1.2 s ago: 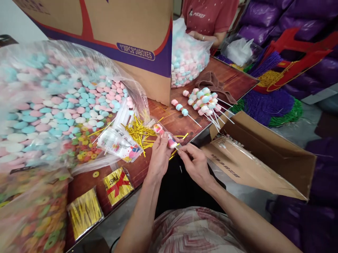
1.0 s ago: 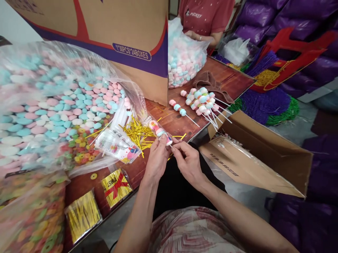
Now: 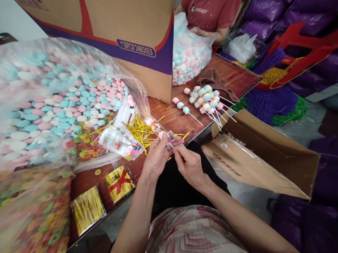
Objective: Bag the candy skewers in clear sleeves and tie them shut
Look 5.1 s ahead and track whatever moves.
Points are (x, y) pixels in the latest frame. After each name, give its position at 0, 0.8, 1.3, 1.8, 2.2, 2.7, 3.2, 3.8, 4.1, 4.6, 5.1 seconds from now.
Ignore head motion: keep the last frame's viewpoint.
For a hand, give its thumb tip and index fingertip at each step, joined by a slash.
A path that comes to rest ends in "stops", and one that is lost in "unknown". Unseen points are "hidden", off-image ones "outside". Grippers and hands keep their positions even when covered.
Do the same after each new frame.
pink and white candy skewer: (158, 130) (162, 132) (108, 138) (117, 133) (117, 135) (115, 135) (129, 130) (130, 130) (142, 129) (143, 131) (148, 130)
clear printed sleeve: (157, 129) (159, 128) (106, 134) (115, 130) (115, 133) (114, 133) (129, 128) (129, 128) (141, 126) (142, 128) (147, 127)
gold twist tie: hidden hidden hidden hidden hidden (143, 129) (155, 128) (149, 130) (147, 140) (149, 141) (150, 142)
left hand: (167, 132)/(172, 136) (173, 143)/(177, 140) (122, 147)/(127, 149) (124, 142)/(124, 148) (124, 143)/(124, 148) (122, 144)/(123, 149) (135, 140)/(131, 143) (137, 139)/(132, 142) (147, 142)/(142, 141) (149, 142)/(145, 144) (152, 143)/(147, 145)
right hand: (176, 150)/(174, 156) (174, 143)/(177, 156) (146, 156)/(148, 165) (147, 140)/(145, 144) (142, 142)/(141, 144) (147, 133)/(147, 135) (157, 123)/(160, 127) (151, 127)/(156, 124) (151, 134)/(156, 132) (156, 138)/(158, 137) (152, 143)/(156, 144)

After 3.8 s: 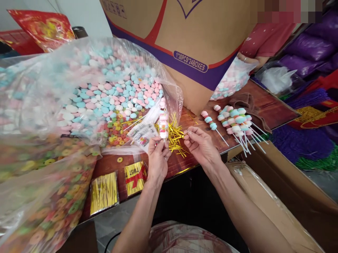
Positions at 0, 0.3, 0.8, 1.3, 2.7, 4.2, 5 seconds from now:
pink and white candy skewer: (163, 129) (176, 131) (177, 133) (180, 133) (203, 137) (199, 138) (204, 137)
clear printed sleeve: (163, 126) (176, 128) (177, 130) (181, 131) (204, 135) (199, 134) (204, 135)
gold twist tie: (181, 134) (178, 143) (179, 144) (179, 145) (196, 154) (198, 151) (207, 154)
left hand: (168, 139)/(161, 140) (178, 145)/(172, 142) (181, 146)/(174, 146) (184, 147)/(175, 147) (197, 148)/(194, 156) (198, 150)/(194, 154) (200, 143)/(210, 147)
right hand: (185, 132)/(188, 130) (183, 138)/(187, 138) (186, 144)/(187, 143) (181, 147)/(183, 149) (198, 153)/(204, 159) (205, 156)/(196, 154) (212, 151)/(210, 156)

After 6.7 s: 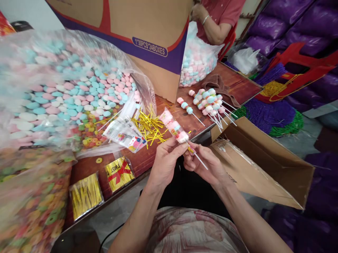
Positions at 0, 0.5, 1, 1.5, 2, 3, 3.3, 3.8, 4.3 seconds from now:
pink and white candy skewer: (176, 130) (214, 128) (291, 138) hidden hidden hidden hidden hidden hidden
clear printed sleeve: (174, 127) (214, 125) (290, 138) hidden hidden hidden hidden hidden hidden
gold twist tie: (190, 148) (212, 144) hidden hidden hidden hidden hidden hidden hidden
pink and blue candy skewer: (185, 106) (185, 106) (185, 106) (185, 106) (185, 106) (185, 104) (189, 105) (187, 131) (182, 138)
clear printed sleeve: hidden hidden (129, 136) (142, 135) (189, 142) (163, 125) (158, 125) (157, 126) (163, 131)
left hand: (190, 143)/(192, 142) (210, 151)/(204, 130) (136, 137)/(129, 132) (141, 131)/(140, 133) (183, 140)/(190, 145) (155, 119)/(153, 122) (146, 121)/(147, 123) (147, 122)/(147, 124) (160, 124)/(158, 127)
right hand: (198, 145)/(187, 149) (208, 147)/(206, 156) (269, 134)/(257, 141) (178, 143)/(176, 144) (192, 132)/(193, 140) (192, 113)/(193, 113) (199, 118)/(196, 119) (201, 142)/(198, 141) (198, 146)/(194, 147)

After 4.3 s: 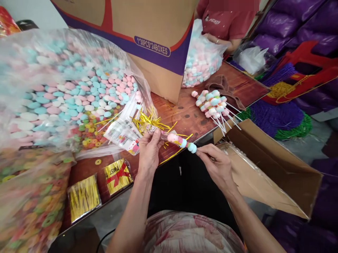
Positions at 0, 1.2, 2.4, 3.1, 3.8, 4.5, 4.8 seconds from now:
pink and blue candy skewer: (183, 143) (179, 148) (171, 143) (162, 129) (155, 131) (145, 137) (149, 150)
clear printed sleeve: (164, 136) (164, 139) (166, 136) (160, 126) (153, 127) (143, 133) (149, 144)
left hand: (161, 129)/(159, 131) (160, 129)/(161, 133) (173, 135)/(174, 137) (177, 138)/(182, 141) (170, 145)/(175, 143) (167, 152)/(170, 149) (150, 160)/(154, 155)
right hand: (199, 152)/(196, 154) (196, 156)/(190, 159) (183, 153)/(181, 160) (175, 149)/(174, 158) (174, 157)/(172, 167) (168, 153)/(167, 165) (152, 164)/(157, 181)

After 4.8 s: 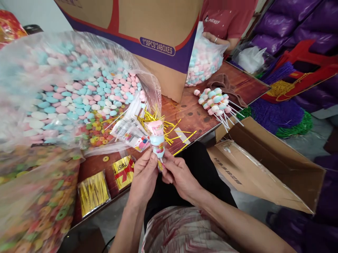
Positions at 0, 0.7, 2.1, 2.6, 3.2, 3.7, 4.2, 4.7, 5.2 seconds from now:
pink and blue candy skewer: (158, 142) (152, 129) (174, 130) (173, 129) (182, 132) (178, 127) (186, 122) (202, 154) (228, 135)
clear printed sleeve: (157, 138) (152, 126) (174, 127) (173, 127) (183, 130) (179, 125) (186, 120) (201, 155) (228, 133)
gold twist tie: (185, 132) (183, 131) (170, 144) (172, 145) (178, 146) (180, 146) (187, 138) (215, 134) (237, 145)
left hand: (159, 152)/(162, 148) (157, 141)/(154, 142) (174, 143)/(170, 142) (171, 141)/(167, 148) (180, 144)/(179, 144) (177, 142)/(174, 146) (184, 135)/(186, 137) (201, 138)/(206, 151) (222, 139)/(227, 148)
right hand: (160, 157)/(165, 174) (191, 133)/(189, 135) (173, 144)/(176, 148) (174, 143)/(179, 149) (179, 145)/(183, 146) (187, 147)/(181, 145) (191, 139)/(188, 142) (211, 138)/(210, 139) (232, 147)/(226, 150)

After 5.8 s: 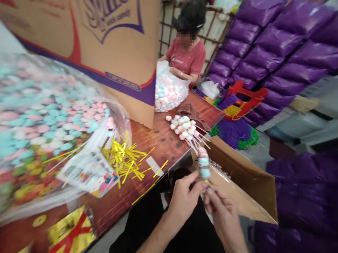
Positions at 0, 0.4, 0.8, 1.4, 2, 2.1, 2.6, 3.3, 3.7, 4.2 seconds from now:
pink and blue candy skewer: (204, 164) (215, 165) hidden hidden hidden hidden hidden hidden hidden hidden
clear printed sleeve: (204, 162) (215, 163) hidden hidden hidden hidden hidden hidden hidden hidden
clear printed sleeve: hidden (97, 179) (95, 185) (162, 173) (154, 160) (152, 159) (133, 155) (125, 156) (116, 159) (120, 161)
white and pink candy skewer: hidden hidden hidden hidden hidden hidden (182, 129) (159, 139) (163, 138) (153, 164)
pink, blue and white candy skewer: hidden hidden hidden hidden hidden hidden (176, 126) (151, 147) stops
left hand: (205, 178)/(207, 175) (104, 177)/(101, 168) (93, 178)/(94, 179) (152, 176)/(162, 178) (152, 155)/(150, 156) (148, 152)/(144, 155) (119, 149)/(117, 154) (109, 151)/(110, 156) (100, 153)/(102, 159) (103, 155)/(108, 161)
right hand: (209, 185)/(208, 195) (202, 169)/(198, 167) (151, 192)/(149, 193) (165, 168)/(168, 176) (174, 155)/(183, 170) (172, 151)/(181, 164) (187, 134)/(184, 138) (172, 144)/(174, 148) (173, 148)/(171, 151) (176, 172)/(171, 173)

